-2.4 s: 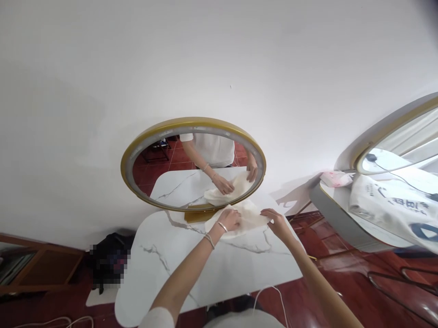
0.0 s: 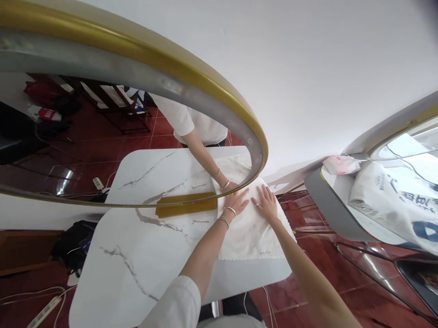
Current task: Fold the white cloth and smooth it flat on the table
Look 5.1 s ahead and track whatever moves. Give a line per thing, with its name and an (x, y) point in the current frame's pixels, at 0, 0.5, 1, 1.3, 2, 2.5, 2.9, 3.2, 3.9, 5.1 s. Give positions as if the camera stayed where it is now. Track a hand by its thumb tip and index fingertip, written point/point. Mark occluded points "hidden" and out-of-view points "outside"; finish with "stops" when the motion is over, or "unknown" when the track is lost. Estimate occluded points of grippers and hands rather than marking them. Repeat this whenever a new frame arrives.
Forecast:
white cloth with scalloped edges: (252, 223) (248, 249) (251, 246) (229, 254) (208, 258) (184, 262) (175, 258) (185, 255) (141, 240) (209, 275)
left hand: (247, 199)/(247, 188) (246, 226)/(246, 211) (250, 260)/(247, 238) (226, 268)/(225, 247) (207, 235)/(199, 218) (181, 238)/(173, 222) (175, 233)/(168, 217) (186, 232)/(181, 216) (139, 218)/(136, 205) (181, 240)/(177, 228)
right hand: (253, 199)/(257, 187) (261, 248)/(263, 232) (261, 247)/(265, 231) (240, 256)/(244, 240) (218, 255)/(221, 239) (192, 236)/(192, 220) (185, 233)/(186, 217) (197, 233)/(198, 218) (146, 223)/(150, 207) (211, 301)/(203, 277)

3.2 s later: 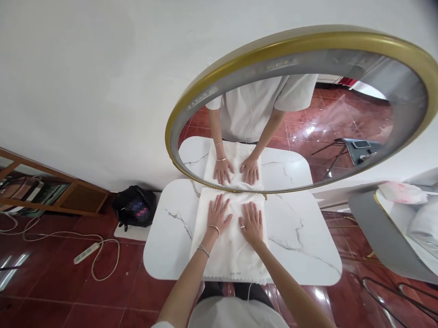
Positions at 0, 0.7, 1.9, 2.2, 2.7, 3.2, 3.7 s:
white cloth with scalloped edges: (232, 234) (192, 211) (255, 257) (252, 259) (267, 278) (300, 221) (343, 163)
left hand: (233, 215)/(230, 200) (192, 193)/(190, 181) (229, 221)/(225, 209) (231, 218)/(235, 215) (242, 246)/(245, 249) (281, 173)/(285, 177) (398, 138)/(421, 119)
right hand: (243, 218)/(247, 205) (198, 198)/(202, 186) (254, 280)/(249, 257) (254, 243)/(249, 232) (271, 250)/(267, 252) (352, 215)/(343, 208) (382, 167)/(411, 156)

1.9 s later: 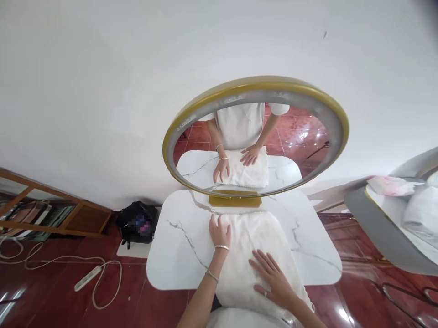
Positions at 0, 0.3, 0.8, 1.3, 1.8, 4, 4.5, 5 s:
white cloth with scalloped edges: (255, 261) (251, 262) (263, 275) (281, 214) (311, 161) hidden hidden (216, 171)
left hand: (228, 226)/(223, 216) (229, 223)/(232, 219) (237, 245)/(240, 248) (252, 172)/(259, 176) (339, 138)/(352, 123) unknown
right hand: (256, 285)/(249, 261) (252, 246)/(247, 235) (265, 249)/(263, 252) (329, 206)/(322, 201) (340, 161)/(365, 151) unknown

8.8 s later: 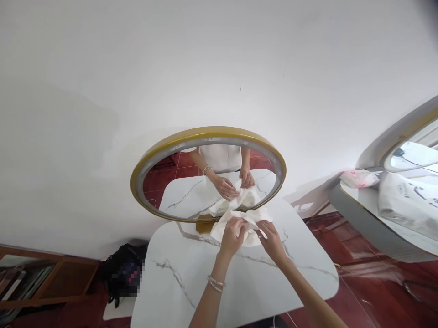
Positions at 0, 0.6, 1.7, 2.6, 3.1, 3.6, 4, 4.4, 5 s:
white cloth with scalloped edges: (244, 228) (248, 240) (257, 276) outside (279, 273) (273, 267) (268, 252) (269, 240) (273, 243)
left hand: (244, 227)/(249, 224) (242, 249)/(248, 238) (262, 271)/(259, 262) (209, 320)/(211, 317) (242, 248)/(235, 229) (251, 242)/(246, 226) (252, 225)/(244, 212) (251, 212)/(247, 209) (259, 215)/(252, 208)
right hand: (258, 230)/(253, 228) (264, 249)/(252, 241) (266, 255)/(268, 253) unknown

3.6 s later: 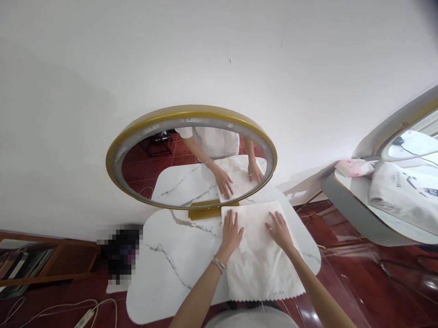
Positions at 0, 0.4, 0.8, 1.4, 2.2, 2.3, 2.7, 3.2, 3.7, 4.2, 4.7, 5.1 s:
white cloth with scalloped edges: (260, 251) (257, 237) (259, 226) (262, 229) (276, 260) (274, 264) (274, 240) (252, 256) (219, 262) (240, 256) (219, 259) (182, 262)
left hand: (241, 228)/(238, 213) (243, 212)/(236, 201) (243, 200)/(240, 197) (250, 203)/(244, 197) (275, 257)/(271, 234) (274, 263)/(270, 238) (272, 239)/(267, 220) (248, 274)/(245, 252) (214, 272)/(213, 254) (231, 250)/(227, 234) (205, 234)/(201, 220) (172, 236)/(167, 224)
right hand: (268, 224)/(270, 214) (250, 211)/(250, 201) (249, 202)/(249, 194) (255, 200)/(256, 190) (284, 251)/(284, 235) (283, 256)/(283, 239) (278, 227)/(278, 215) (254, 248)/(256, 232) (222, 249)/(223, 234) (237, 231)/(240, 216) (214, 231)/(213, 218) (188, 241)/(188, 225)

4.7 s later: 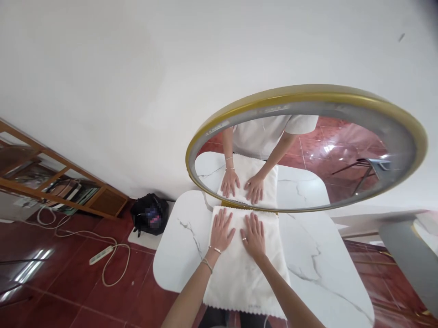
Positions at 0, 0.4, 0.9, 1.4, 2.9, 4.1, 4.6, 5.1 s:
white cloth with scalloped edges: (245, 260) (207, 246) (199, 226) (192, 265) (235, 267) (271, 300) (290, 298) (340, 167)
left hand: (233, 228)/(233, 213) (200, 217)/(198, 204) (193, 201)/(191, 191) (169, 253)/(166, 240) (210, 234)/(200, 224) (236, 269)/(237, 275) (235, 249)/(230, 251) (401, 122)/(386, 100)
right hand: (243, 229)/(247, 216) (216, 228)/(220, 213) (205, 206)/(210, 196) (181, 295)/(178, 266) (235, 285)/(231, 262) (263, 277)/(259, 278) (354, 295)/(349, 290) outside/(422, 171)

